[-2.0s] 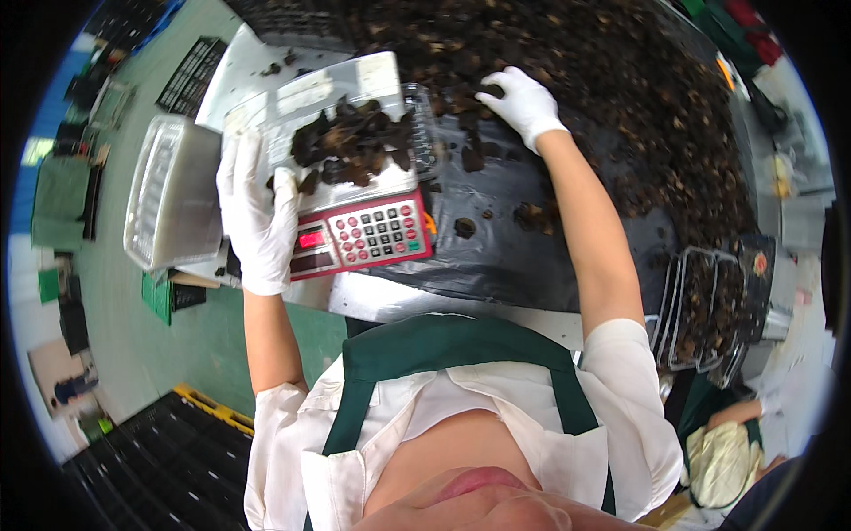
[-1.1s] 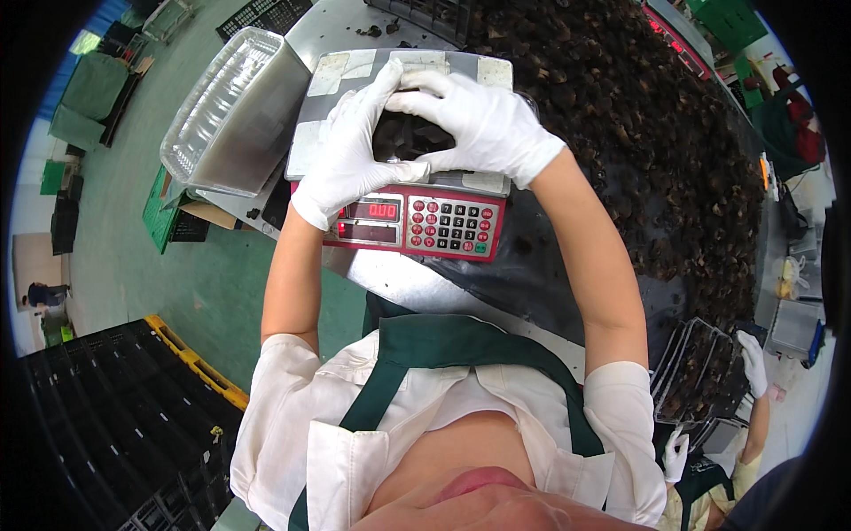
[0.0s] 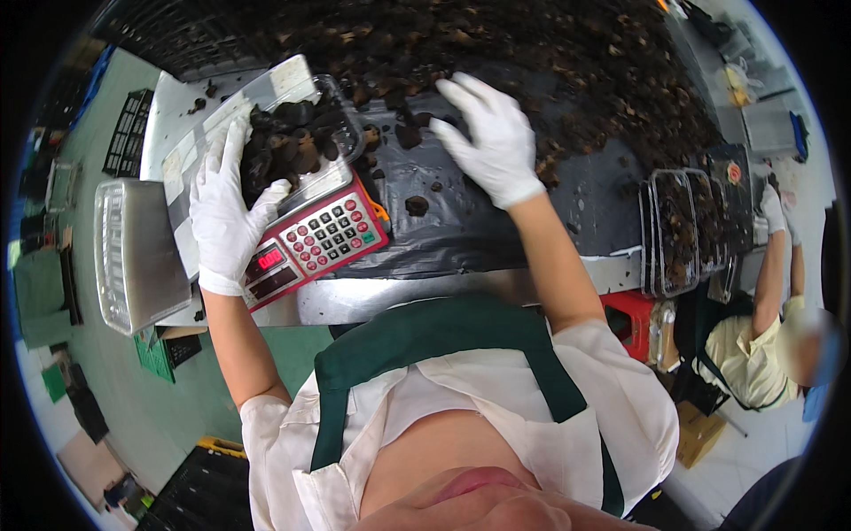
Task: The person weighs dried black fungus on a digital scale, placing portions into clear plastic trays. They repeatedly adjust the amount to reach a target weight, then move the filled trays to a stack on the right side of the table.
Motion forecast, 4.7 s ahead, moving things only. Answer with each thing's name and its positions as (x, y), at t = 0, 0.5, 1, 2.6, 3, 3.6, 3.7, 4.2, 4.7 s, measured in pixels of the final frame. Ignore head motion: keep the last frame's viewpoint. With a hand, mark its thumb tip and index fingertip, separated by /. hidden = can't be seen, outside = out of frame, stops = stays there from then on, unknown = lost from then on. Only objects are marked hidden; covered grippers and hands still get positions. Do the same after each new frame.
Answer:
left hand: (279, 185)/(239, 120) (188, 217)/(115, 193) (165, 263)/(119, 258) (381, 239)/(369, 215) (178, 195)/(188, 179) (251, 198)/(225, 194) (250, 197)/(226, 195) (230, 189)/(224, 194) (188, 199)/(190, 200)
right hand: (438, 128)/(448, 89) (423, 138)/(414, 113) (442, 107)/(442, 88) (429, 226)/(408, 229) (451, 204)/(434, 210) (439, 217)/(429, 219) stops

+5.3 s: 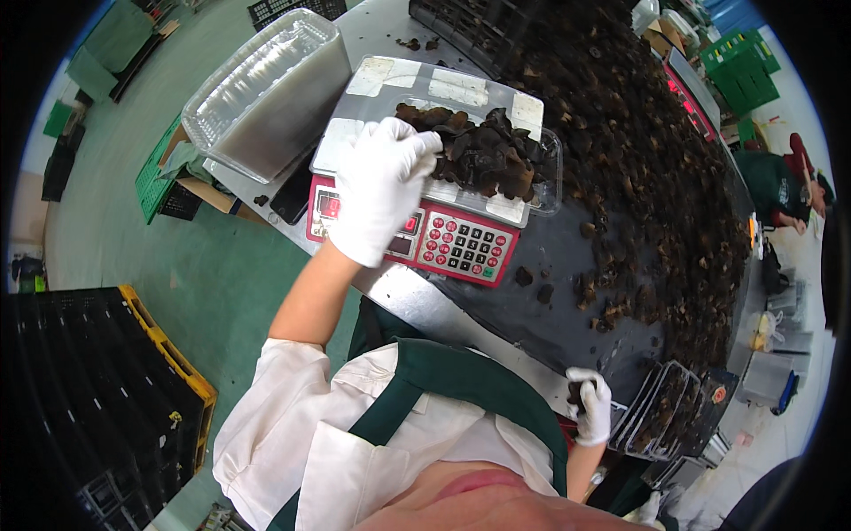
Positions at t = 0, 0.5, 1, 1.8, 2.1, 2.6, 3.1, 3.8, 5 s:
brownish scrap of fungus: hidden hidden hidden (435, 138) (492, 255) (574, 417) hidden hidden hidden
left hand: (434, 166)/(446, 146) (437, 156)/(441, 143) (438, 153)/(448, 138) (420, 145)/(417, 141) (451, 244)/(465, 227) (230, 52)/(228, 28) (170, 98)/(176, 75) (198, 148)/(164, 118) (500, 174)/(533, 130)
right hand: (580, 382)/(568, 378) (558, 427)/(559, 421) (537, 383)/(541, 359) (519, 316)/(528, 277) (486, 272)/(500, 230) (570, 418)/(563, 416) (546, 423)/(543, 425) (559, 128)/(554, 118) (515, 281)/(520, 269)

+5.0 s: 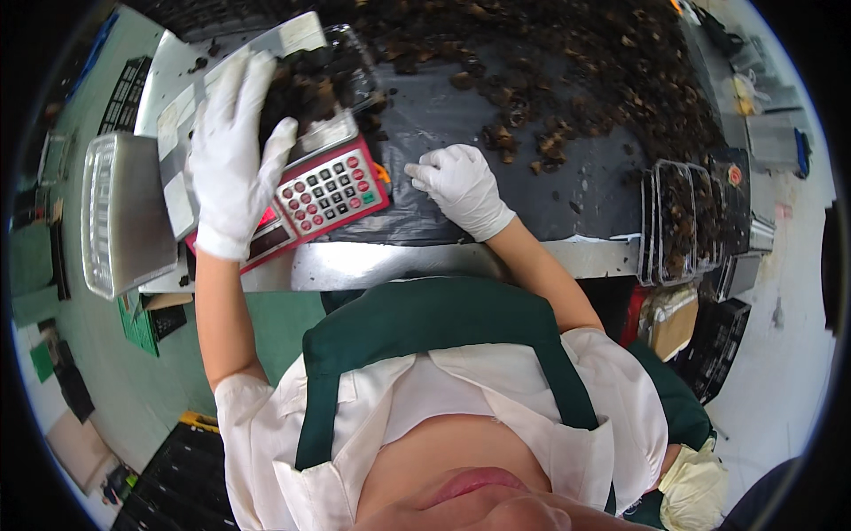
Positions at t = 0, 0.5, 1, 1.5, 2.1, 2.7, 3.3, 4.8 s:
clear plastic tray of black fungus: (303, 96) (303, 96) (303, 96) (303, 96) (303, 96) (303, 96) (272, 113) (488, 116)
rounded brown fungus piece: hidden hidden (455, 133) (455, 133) (436, 111) hidden hidden hidden
left hand: (286, 117)/(273, 57) (163, 232)/(121, 218) (160, 248)/(123, 241) (166, 237)/(132, 225) (246, 224)/(229, 182) (218, 247)/(188, 216) (197, 251)/(169, 223) (374, 98)/(371, 61)
right hand: (420, 182)/(417, 168) (494, 137)/(495, 117) (505, 110)/(508, 112) (479, 145)/(474, 119) (429, 130)/(436, 105) (371, 70)/(379, 51) (359, 58)/(371, 52) (564, 142)/(564, 135)

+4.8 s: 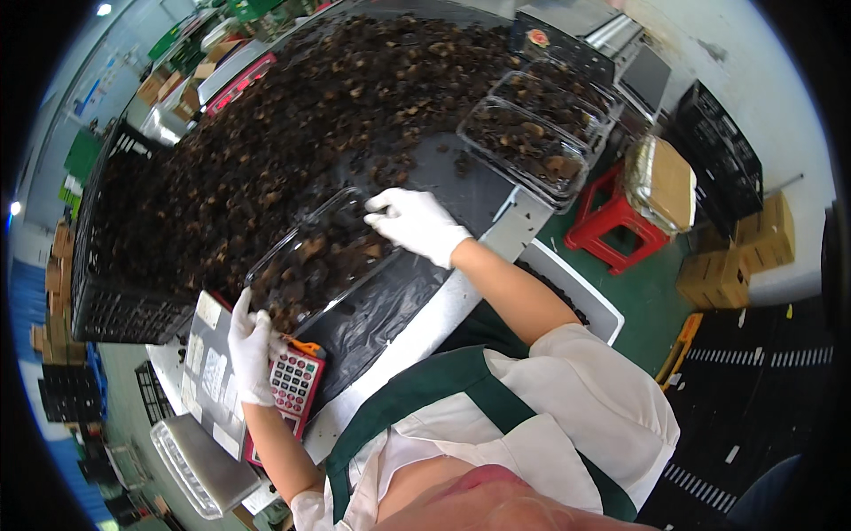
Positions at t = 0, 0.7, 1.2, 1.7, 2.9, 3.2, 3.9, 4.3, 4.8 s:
clear plastic tray of black fungus: (319, 263) (539, 125) (517, 129) stops
clear plastic tray: hidden hidden hidden hidden (184, 470) (229, 389) (230, 373) stops
left hand: (264, 314)/(249, 293) (485, 94)/(488, 86) (431, 158)/(426, 130) (298, 387)/(269, 364) (203, 492)/(196, 491) (261, 426)/(243, 416) (308, 384)/(298, 374) (387, 331)/(382, 309) (399, 325)/(398, 309)
right hand: (369, 222)/(375, 211) (599, 150)/(601, 149) (506, 160)/(491, 135) (332, 331)/(273, 317) (218, 229)/(209, 211) (226, 228)/(221, 220) (254, 211)/(254, 208) (248, 221)/(245, 217) (247, 207)/(253, 209)

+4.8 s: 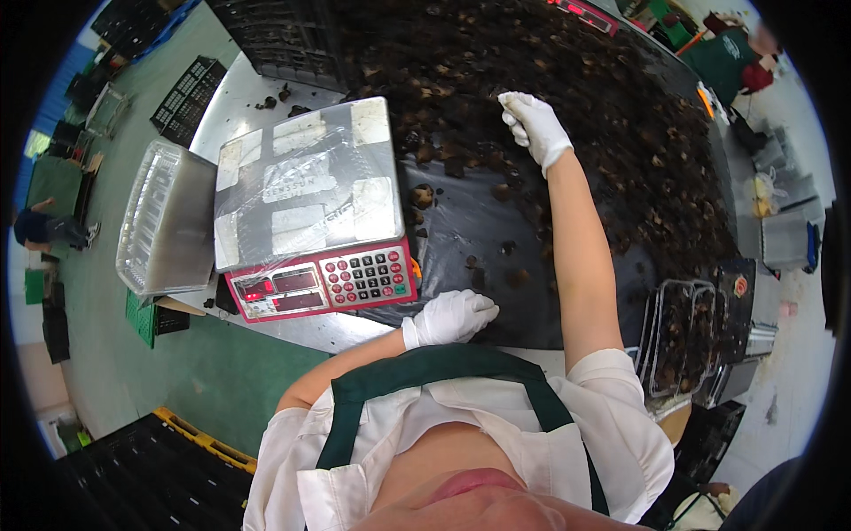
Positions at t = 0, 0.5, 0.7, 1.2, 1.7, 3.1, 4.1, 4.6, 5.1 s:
small black fungus piece: hidden (589, 329) (579, 403) (599, 389) (596, 314) hidden hidden hidden hidden
handful of black fungus: hidden hidden hidden hidden hidden (497, 126) (557, 182) (553, 185) (542, 184)
left hand: (480, 324)/(494, 314) (476, 317)/(489, 311) (473, 316)/(489, 311) (469, 313)/(488, 309) (468, 316)/(487, 311) (476, 324)/(490, 315) (477, 321)/(493, 310) (527, 218)/(540, 201) (521, 199)/(521, 188)
right hand: (502, 97)/(500, 103) (603, 315)/(589, 313) (599, 393)/(591, 401) (615, 371)/(589, 364) (593, 307)/(591, 290) (480, 130)/(483, 100) (592, 167)/(556, 150) (594, 171)/(549, 150) (605, 177)/(545, 154)

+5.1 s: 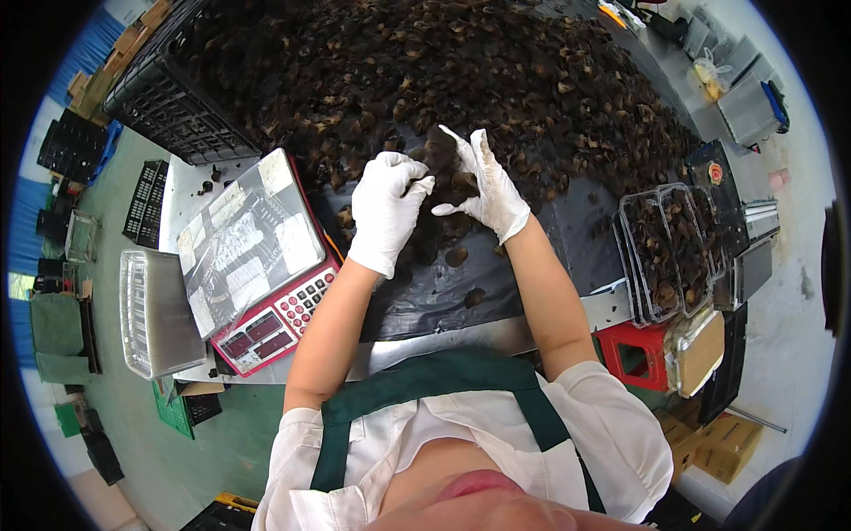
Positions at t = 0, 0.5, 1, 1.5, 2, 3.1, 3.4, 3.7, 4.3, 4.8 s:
curled black fungus piece: hidden hidden hidden (420, 239) (399, 245) (229, 266) (230, 276) stops
handful of black fungus: hidden hidden hidden hidden hidden hidden hidden hidden (434, 158) (466, 145)
left hand: (427, 184)/(423, 174) (412, 191)/(409, 186) (416, 211)/(408, 199) (425, 253)/(422, 231) (417, 245)/(410, 232) (230, 270)/(215, 258) (299, 268)/(290, 241) (429, 266)/(417, 220) (443, 247)/(444, 235) (440, 260)/(439, 246)
right hand: (490, 126)/(440, 134) (446, 169)/(449, 147) (457, 197)/(461, 191) (435, 238)/(434, 219) (421, 244)/(417, 229) (552, 250)/(552, 229) (440, 240)/(430, 196) (457, 217)/(462, 211) (407, 169)/(402, 149) (462, 106)/(450, 110)

